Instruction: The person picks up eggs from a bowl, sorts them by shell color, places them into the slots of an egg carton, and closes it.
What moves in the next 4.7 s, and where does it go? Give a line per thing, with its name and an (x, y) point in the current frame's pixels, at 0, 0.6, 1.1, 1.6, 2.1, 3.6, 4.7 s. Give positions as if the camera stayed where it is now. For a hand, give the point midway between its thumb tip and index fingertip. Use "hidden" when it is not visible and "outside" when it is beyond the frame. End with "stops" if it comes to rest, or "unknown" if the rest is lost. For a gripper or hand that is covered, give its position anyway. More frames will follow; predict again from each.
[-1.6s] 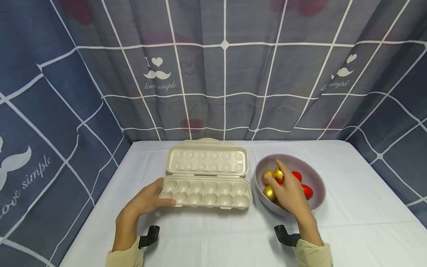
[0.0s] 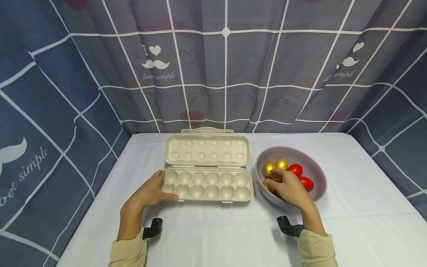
gold egg: (270, 185) (268, 184) (267, 181) (266, 179) (268, 174) (230, 174) (207, 178)
right hand: (266, 178) (263, 187) (261, 181) (264, 175) (269, 167) (233, 170) (207, 172)

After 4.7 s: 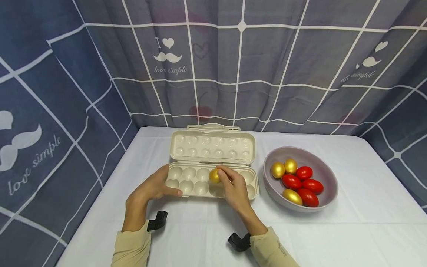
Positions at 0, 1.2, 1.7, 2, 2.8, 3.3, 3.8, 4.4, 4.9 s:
gold egg: (216, 176) (204, 173) stops
right hand: (216, 170) (204, 168) (202, 169) (201, 169) (200, 172) (221, 166) (249, 164) (272, 161) (276, 163)

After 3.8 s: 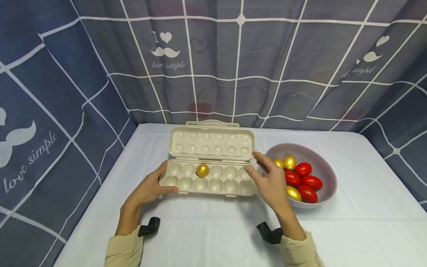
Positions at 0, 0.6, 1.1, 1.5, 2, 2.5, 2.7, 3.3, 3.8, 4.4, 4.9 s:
gold egg: (278, 165) (278, 165) (277, 166) (276, 166) (272, 167) (271, 171) (271, 171) (272, 168) (266, 158) (232, 170) (227, 172)
right hand: (248, 161) (272, 158) (275, 160) (276, 162) (273, 166) (270, 172) (270, 173) (272, 169) (265, 160) (231, 172) (225, 175)

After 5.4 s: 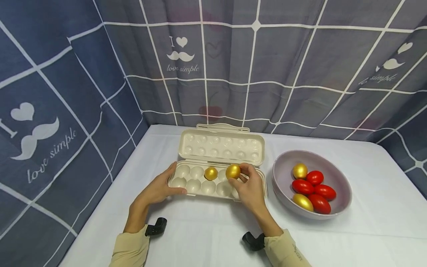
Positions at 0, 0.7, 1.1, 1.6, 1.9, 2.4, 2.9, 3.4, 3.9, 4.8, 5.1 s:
gold egg: (300, 171) (300, 171) (300, 171) (300, 171) (300, 171) (300, 171) (300, 171) (300, 171) (300, 171) (298, 171) (288, 174)
right hand: (231, 174) (225, 174) (222, 175) (223, 175) (223, 174) (231, 170) (248, 168) (278, 167) (297, 165) (296, 169) (290, 173)

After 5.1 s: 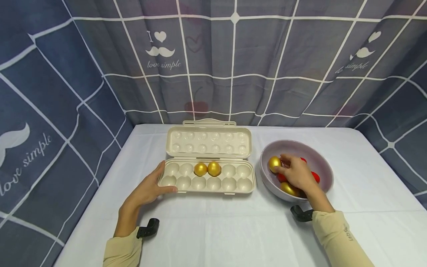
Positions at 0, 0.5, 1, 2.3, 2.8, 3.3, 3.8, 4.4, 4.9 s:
gold egg: (274, 164) (269, 168) (270, 171) (274, 160) (267, 157) (255, 155) (249, 156) (244, 159) (243, 157)
right hand: (277, 163) (268, 168) (268, 171) (272, 161) (266, 158) (255, 156) (248, 157) (243, 160) (242, 158)

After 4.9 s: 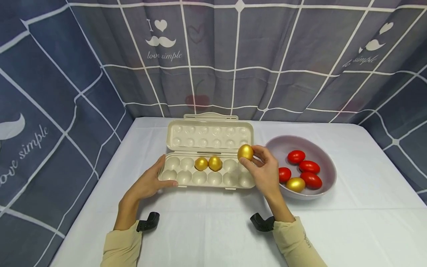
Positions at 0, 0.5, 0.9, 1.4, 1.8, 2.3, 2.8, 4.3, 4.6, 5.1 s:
gold egg: (246, 154) (238, 159) (236, 160) (235, 161) (232, 163) stops
right hand: (244, 154) (237, 159) (234, 160) (233, 162) (229, 165) (229, 165) (231, 163) (248, 159) (254, 161) (269, 165)

